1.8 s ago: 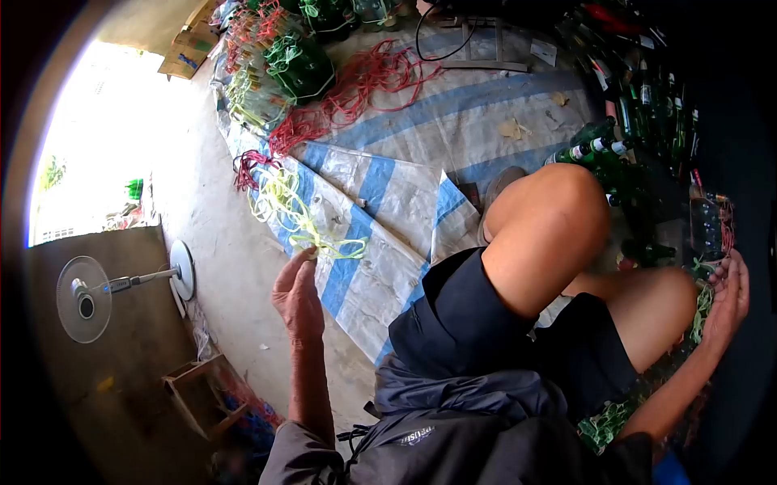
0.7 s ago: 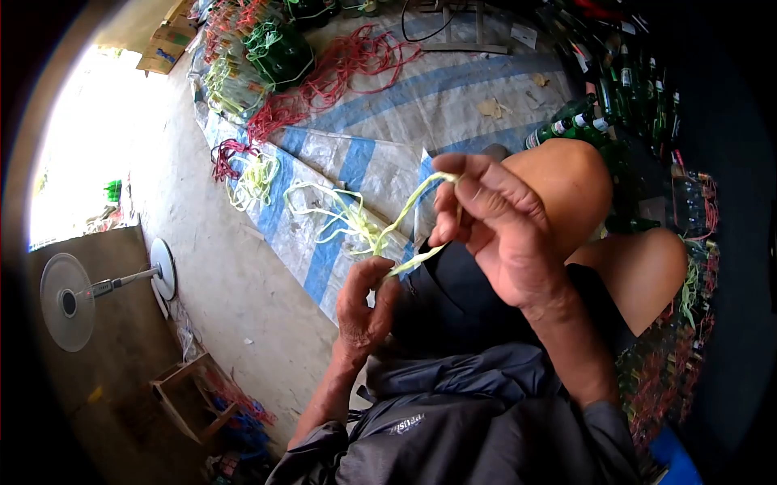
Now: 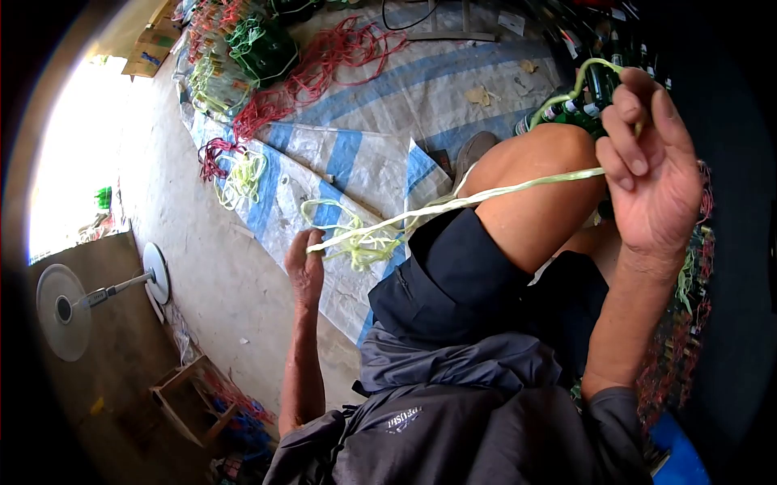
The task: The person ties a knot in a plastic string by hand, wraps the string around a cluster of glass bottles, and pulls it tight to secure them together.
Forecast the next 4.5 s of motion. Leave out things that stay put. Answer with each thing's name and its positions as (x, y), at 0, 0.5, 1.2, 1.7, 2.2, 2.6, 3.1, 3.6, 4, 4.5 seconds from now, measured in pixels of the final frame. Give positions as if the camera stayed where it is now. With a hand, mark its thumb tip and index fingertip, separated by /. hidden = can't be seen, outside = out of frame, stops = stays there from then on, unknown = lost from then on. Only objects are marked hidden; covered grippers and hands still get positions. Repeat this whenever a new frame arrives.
pale yellow-green plastic string: (368, 236) (336, 212) (344, 209) (360, 202) (379, 177) (400, 171) (424, 182) (480, 194) (482, 191) (487, 182)
left hand: (316, 234)/(320, 234) (279, 201)/(288, 197) (318, 189)/(330, 201) (338, 211)/(332, 195) (375, 190)/(368, 167) (396, 179)/(394, 155) (427, 177)/(432, 156) (467, 190)/(477, 173) (475, 191)/(486, 169) (463, 192)/(456, 156)
right hand: (668, 97)/(619, 66) (744, 155)/(720, 117) (760, 182)/(750, 153) unknown

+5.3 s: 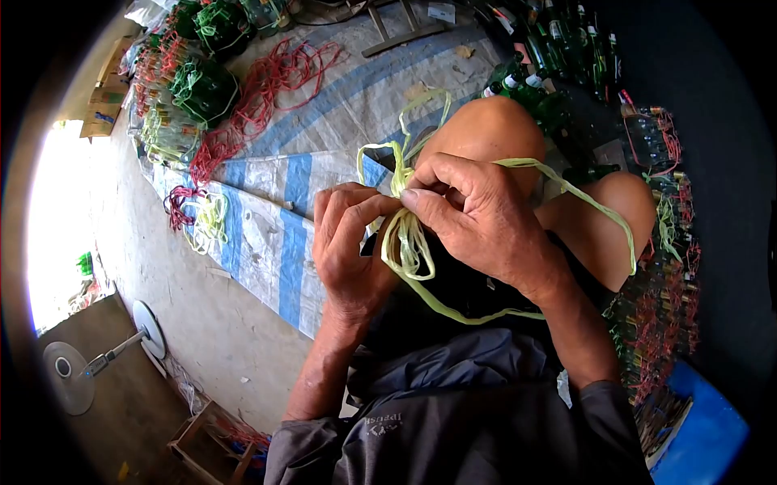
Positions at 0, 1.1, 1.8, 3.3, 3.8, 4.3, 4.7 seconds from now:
pale yellow-green plastic string: (403, 212) (417, 200) (419, 207) (417, 213) (424, 213) stops
left hand: (401, 216)/(388, 201) (411, 228)/(414, 226) (391, 216)/(380, 204) (402, 221)/(401, 218) stops
right hand: (411, 196)/(417, 200) (440, 202)/(442, 201) (442, 206)/(446, 203) (435, 230)/(440, 217) (445, 232)/(442, 228) (437, 242)/(443, 228) (442, 244)/(442, 237)

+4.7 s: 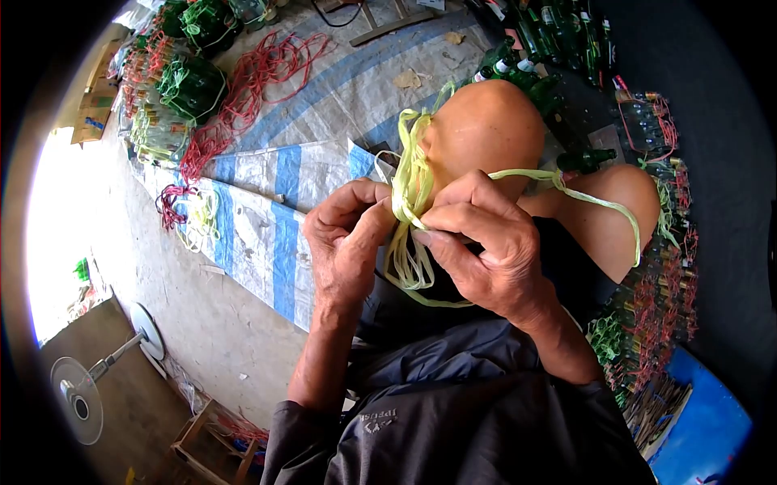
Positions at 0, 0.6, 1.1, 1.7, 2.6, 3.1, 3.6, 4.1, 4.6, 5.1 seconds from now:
pale yellow-green plastic string: (409, 204) (410, 206) (409, 222) (408, 224) (404, 233) (396, 210) (354, 206) (305, 205) (327, 205) (383, 175)
left hand: (387, 202)/(392, 206) (389, 212)/(395, 209) (389, 217)/(393, 213) (393, 216)/(396, 215) (385, 211)/(390, 210) (371, 205)/(384, 196) (326, 212)/(347, 171) (277, 203)/(312, 178) (305, 197)/(325, 186) (369, 199)/(371, 192)
right hand: (430, 231)/(429, 223) (420, 236)/(424, 225) (423, 235)/(432, 224) (423, 247)/(429, 238) (430, 259)/(425, 245) (455, 220)/(453, 208) (443, 204)/(441, 183) (431, 228)/(433, 207) (468, 224)/(473, 197) (390, 216)/(394, 207)

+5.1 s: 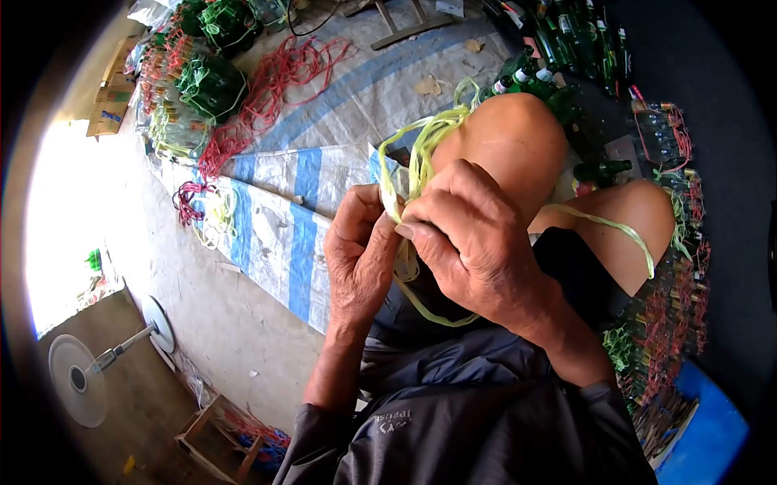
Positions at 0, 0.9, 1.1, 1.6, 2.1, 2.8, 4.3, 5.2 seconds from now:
pale yellow-green plastic string: (410, 182) (414, 216) (417, 218) (399, 216) (407, 220) (399, 222) (369, 236) (333, 261)
left hand: (395, 205)/(397, 198) (398, 225)/(398, 217) (402, 218)/(404, 220) (369, 217)/(385, 220) (379, 227)/(389, 222) (355, 217)/(367, 217) (331, 231)/(339, 224) (280, 238)/(295, 228)
right hand: (416, 222)/(421, 214) (502, 135)/(499, 148) (508, 126)/(502, 137) (506, 128)/(508, 123) (438, 209)/(424, 175) (462, 189)/(460, 185) (414, 179)/(401, 185) (465, 199)/(460, 167)

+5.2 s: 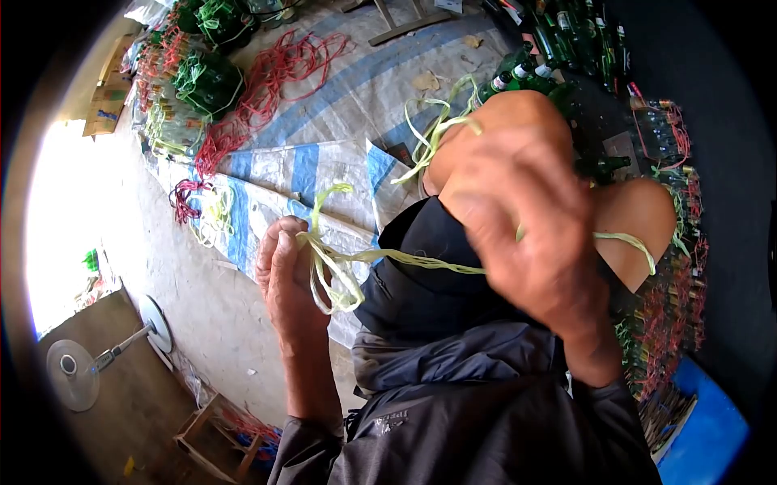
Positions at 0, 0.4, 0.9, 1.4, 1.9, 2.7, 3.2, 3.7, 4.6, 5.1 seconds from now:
pale yellow-green plastic string: (334, 257) (349, 273) (367, 231) (444, 173) (615, 274) (662, 281) (660, 298) (634, 288) (584, 241) (552, 201)
left hand: (279, 234)/(294, 223) (304, 242)/(327, 237) (295, 241)/(311, 216) (313, 263)/(324, 243) (455, 301)/(453, 295) (492, 223)/(513, 216) (640, 297)/(658, 292) (630, 303)/(648, 287) (471, 193)/(482, 173) (464, 122)/(472, 107)
right hand: (472, 193)/(468, 160) (401, 237)/(377, 191) (422, 194)/(408, 182) (570, 111)/(544, 90) (773, 249)/(766, 209) (723, 307)/(727, 290) (632, 354)/(677, 274) (631, 313)/(625, 308) (696, 333)/(692, 329) (621, 339)/(619, 341)

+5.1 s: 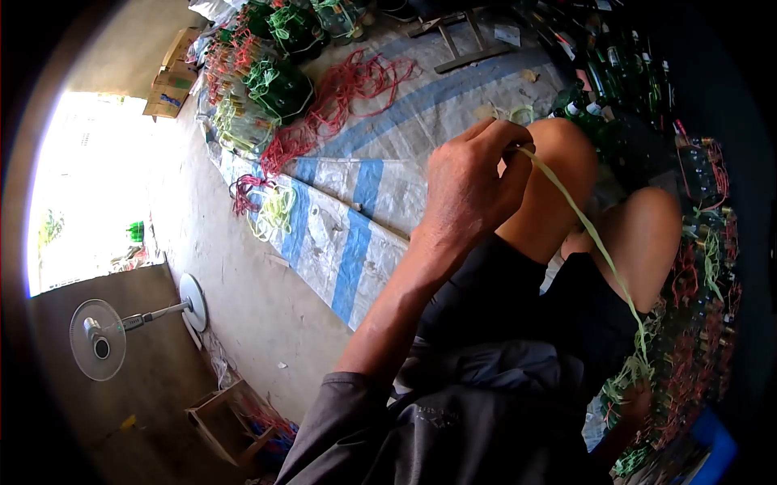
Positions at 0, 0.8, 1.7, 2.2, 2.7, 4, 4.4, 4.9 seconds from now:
pale yellow-green plastic string: (592, 233) (634, 229) (653, 231) (677, 192) (667, 194) (692, 290) (680, 261) (673, 269)
left hand: (516, 154)/(523, 142) (608, 150)/(609, 138) (628, 203)/(631, 188) (585, 92)/(586, 88) (565, 64)/(567, 60) (684, 228)/(692, 223) (671, 249)/(682, 244) (633, 247)/(635, 238)
right hand: (647, 379)/(644, 380) (606, 381)/(606, 383) (663, 259)/(643, 271) (736, 313)/(716, 309) (713, 343)/(702, 335) (688, 349)/(698, 340) (673, 281)/(689, 259) (703, 309)/(700, 308)

